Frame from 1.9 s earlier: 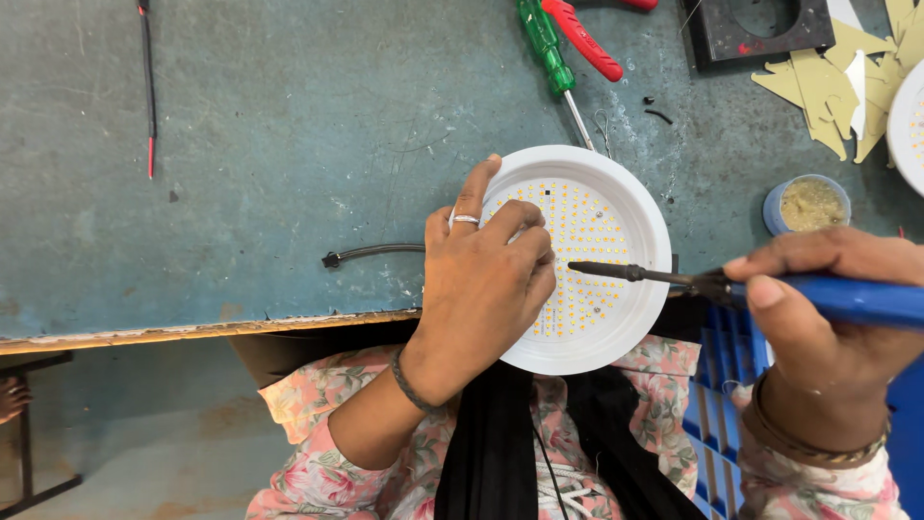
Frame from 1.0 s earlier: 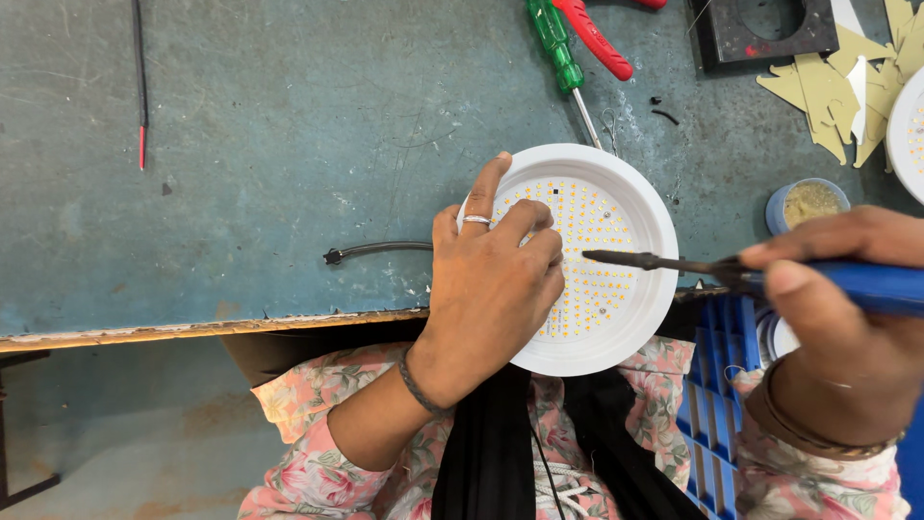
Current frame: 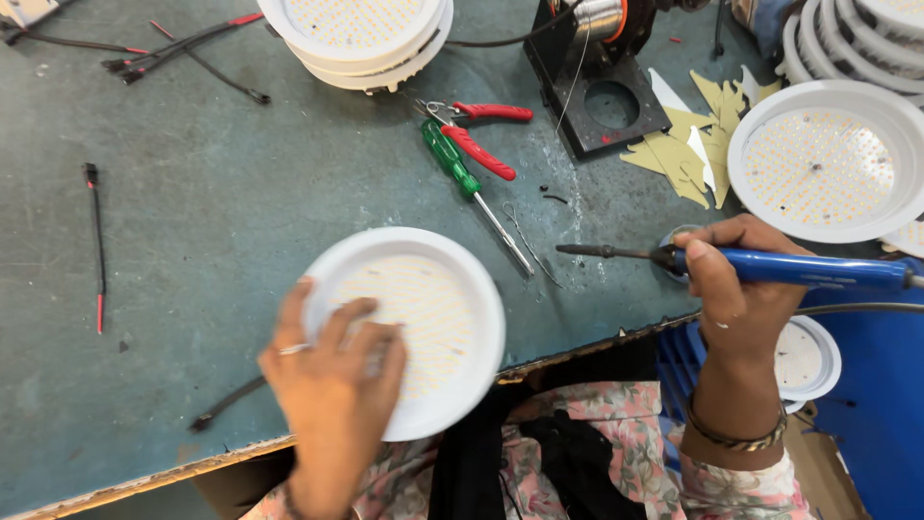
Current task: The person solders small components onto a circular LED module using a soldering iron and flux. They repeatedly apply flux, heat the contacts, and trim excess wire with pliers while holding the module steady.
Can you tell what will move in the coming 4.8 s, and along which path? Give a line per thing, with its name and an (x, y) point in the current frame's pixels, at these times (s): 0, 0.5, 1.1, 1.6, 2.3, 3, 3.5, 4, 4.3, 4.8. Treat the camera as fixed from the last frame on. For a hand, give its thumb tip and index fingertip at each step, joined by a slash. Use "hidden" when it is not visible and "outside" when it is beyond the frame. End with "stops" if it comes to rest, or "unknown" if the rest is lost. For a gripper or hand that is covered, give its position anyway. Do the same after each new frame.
round white LED module: (399, 332) (362, 335) (363, 334) (434, 355) (470, 347) (472, 347) (469, 337) (473, 335) (472, 345) (482, 338)
blue-handled soldering iron: (729, 263) (747, 291) (738, 279) (753, 289) (632, 338) (646, 336) (578, 313) (554, 243) (562, 243) (581, 258)
left hand: (396, 339)/(390, 336) (361, 340)/(355, 344) (361, 340)/(356, 344) (423, 362)/(419, 355) (462, 352)/(458, 348) (464, 352)/(459, 346) (464, 338)/(457, 331) (459, 328)/(461, 294) (460, 338)/(455, 298) (474, 344)/(458, 299)
right hand: (695, 243)/(690, 248) (726, 276)/(719, 283) (713, 262)/(708, 268) (800, 273)/(773, 281) (623, 330)/(628, 327) (654, 326)/(656, 325) (561, 351)/(583, 305) (542, 324)/(547, 269) (528, 324)/(556, 262) (544, 340)/(575, 282)

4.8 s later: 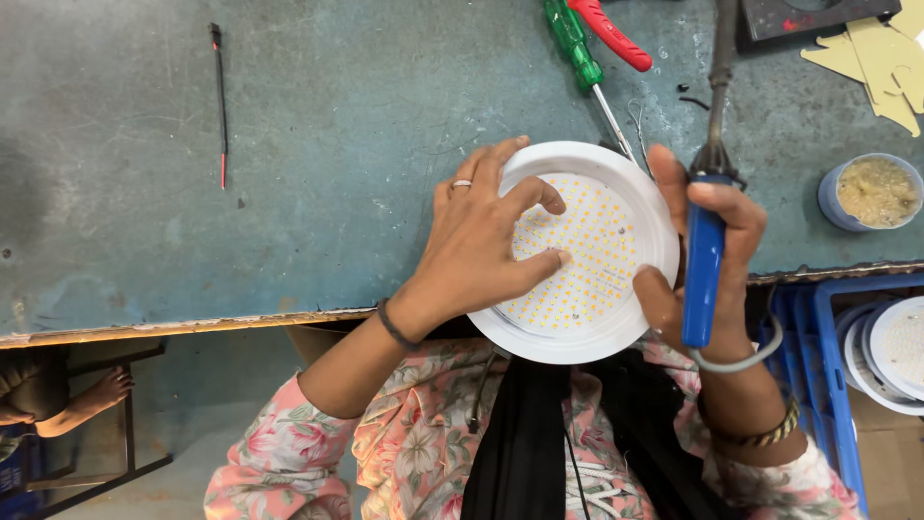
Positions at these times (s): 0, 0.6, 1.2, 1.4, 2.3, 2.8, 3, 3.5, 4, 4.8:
blue-handled soldering iron: (712, 176) (696, 156) (712, 154) (706, 155) (682, 179) (679, 177) (683, 170) (694, 158) (695, 146) (701, 160)
left hand: (559, 258)/(550, 208) (540, 253)/(558, 216) (527, 273)/(540, 260) (538, 274)/(542, 262) (525, 253)/(516, 252) (525, 255)/(529, 243) (512, 261)/(532, 247) (545, 265)/(541, 251) (525, 265)/(532, 253) (537, 258)/(524, 248)
right hand: (639, 267)/(698, 203) (643, 246)/(682, 176) (631, 237)/(690, 167) (631, 241)/(688, 171) (621, 247)/(673, 193) (619, 246)/(669, 193) (623, 242)/(671, 186) (628, 237)/(678, 173) (626, 232)/(677, 163) (626, 242)/(686, 177)

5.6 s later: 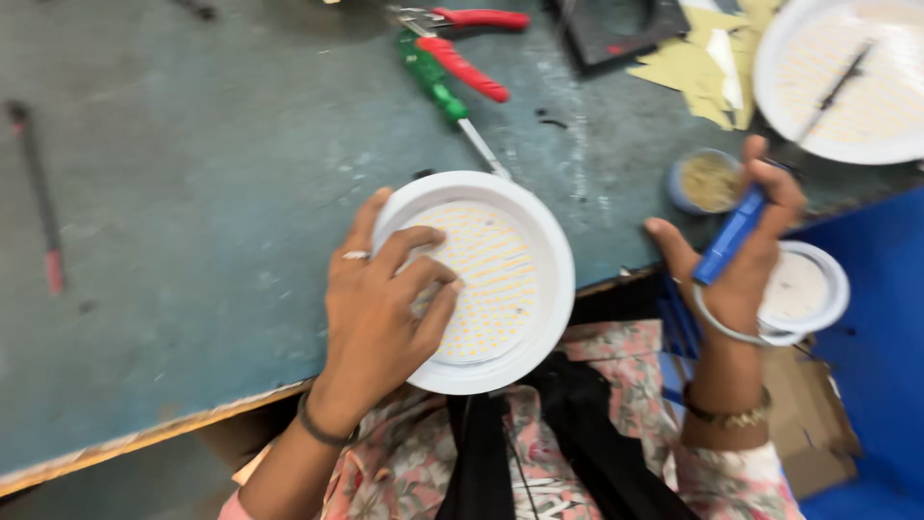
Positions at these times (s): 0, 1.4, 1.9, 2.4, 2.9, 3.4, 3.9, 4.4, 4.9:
round white LED module: (468, 282) (493, 266) stops
blue-handled soldering iron: (777, 170) (595, 202) (596, 209) (599, 215) (774, 182) (798, 180) (706, 301) (661, 306) (652, 307)
small blue flux cup: (706, 182) (531, 259) (528, 265) (529, 272) (649, 223) (666, 204) stops
left hand: (450, 288)/(445, 283) (485, 275)/(474, 260) (486, 271)/(472, 258) (488, 274)/(474, 260) (478, 271)/(468, 265) stops
right hand: (650, 224)/(753, 177) (530, 301)/(571, 241) (527, 306)/(569, 257) (531, 312)/(572, 264) (625, 265)/(736, 230) (683, 222)/(771, 195) (734, 300)/(780, 270) (644, 297)/(710, 267) (620, 297)/(626, 284)

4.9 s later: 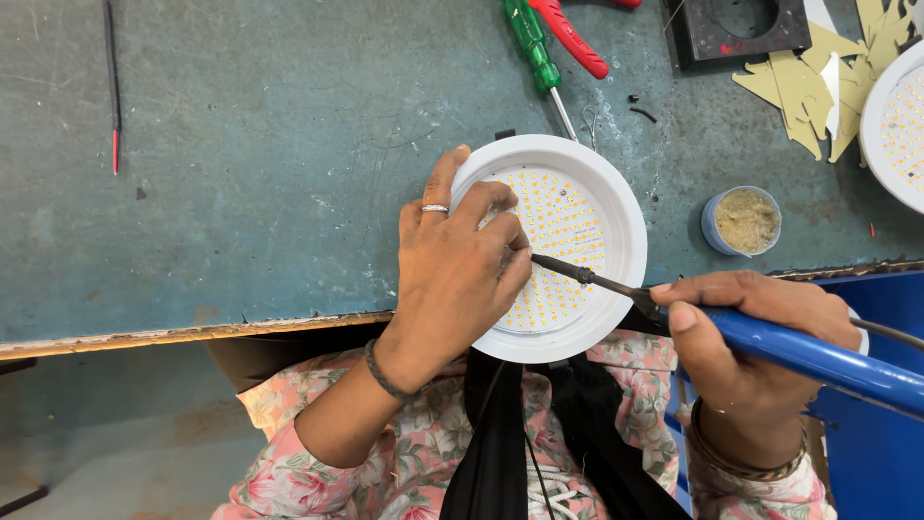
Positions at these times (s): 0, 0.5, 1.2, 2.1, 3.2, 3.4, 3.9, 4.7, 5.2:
round white LED module: (537, 247) (530, 249) (529, 248) (535, 247) (327, 157) (269, 181) (353, 184) (378, 169) (378, 169)
blue-handled soldering iron: (707, 321) (727, 324) (703, 319) (727, 314) (769, 203) (730, 204) (691, 224) (586, 315) (554, 350)
left hand: (519, 249)/(513, 243) (514, 252)/(507, 249) (510, 258)/(505, 249) (513, 253)/(507, 247) (228, 174)/(223, 133) (188, 199)/(233, 138) (231, 208)/(248, 154) (452, 364)/(459, 364) (461, 352)/(464, 370)
right hand: (676, 304)/(683, 293) (696, 303)/(707, 292) (673, 305)/(680, 289) (713, 303)/(732, 296) (771, 267)/(774, 228) (724, 259)/(749, 210) (665, 277)/(683, 241) (524, 377)/(565, 349) (507, 406)/(538, 391)

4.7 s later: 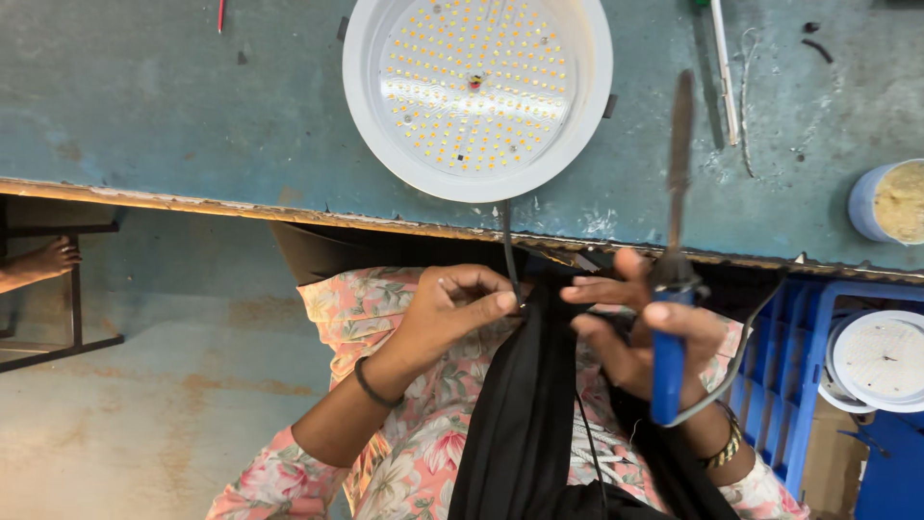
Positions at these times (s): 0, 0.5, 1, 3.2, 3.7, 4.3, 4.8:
blue-handled soldering iron: (673, 274) (622, 305) (786, 293) (793, 255) (769, 194) (782, 183) (871, 246)
round white LED module: hidden hidden hidden outside outside outside (510, 146)
short black wire with red tip: (221, 12) (221, 12) (221, 12) outside outside hidden hidden
left hand: (510, 299)/(514, 301) (521, 289)/(519, 308) (462, 280)/(441, 299) outside outside outside (489, 288)/(481, 237)
right hand: (584, 326)/(644, 303) (556, 351)/(601, 340) (652, 335)/(753, 336) (702, 250)/(777, 202) (660, 227)/(746, 225) (670, 212)/(761, 202) (744, 266)/(855, 264)

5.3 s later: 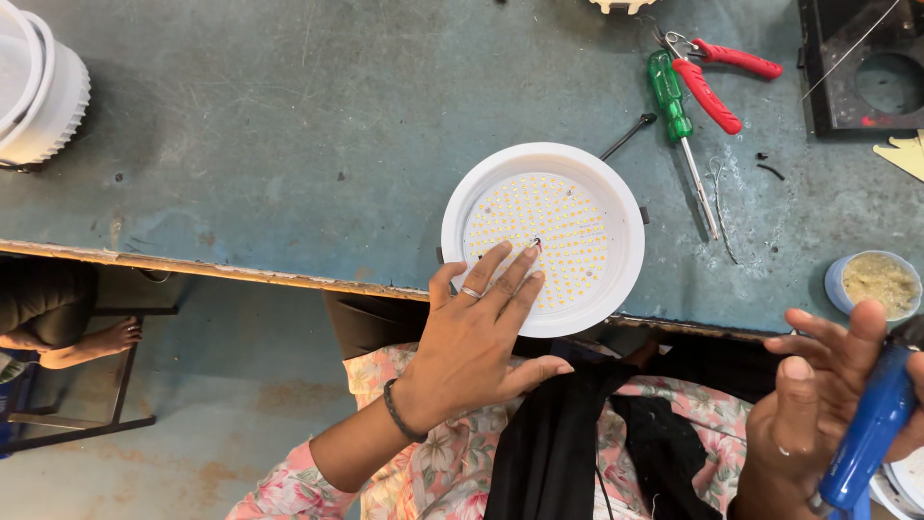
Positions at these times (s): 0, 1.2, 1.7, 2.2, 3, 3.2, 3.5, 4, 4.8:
round white LED module: (543, 240) (551, 237) (551, 271) (562, 269) stops
left hand: (567, 370)/(533, 276) (543, 341)/(559, 281) (541, 381)/(558, 306) (549, 376)/(562, 305) stops

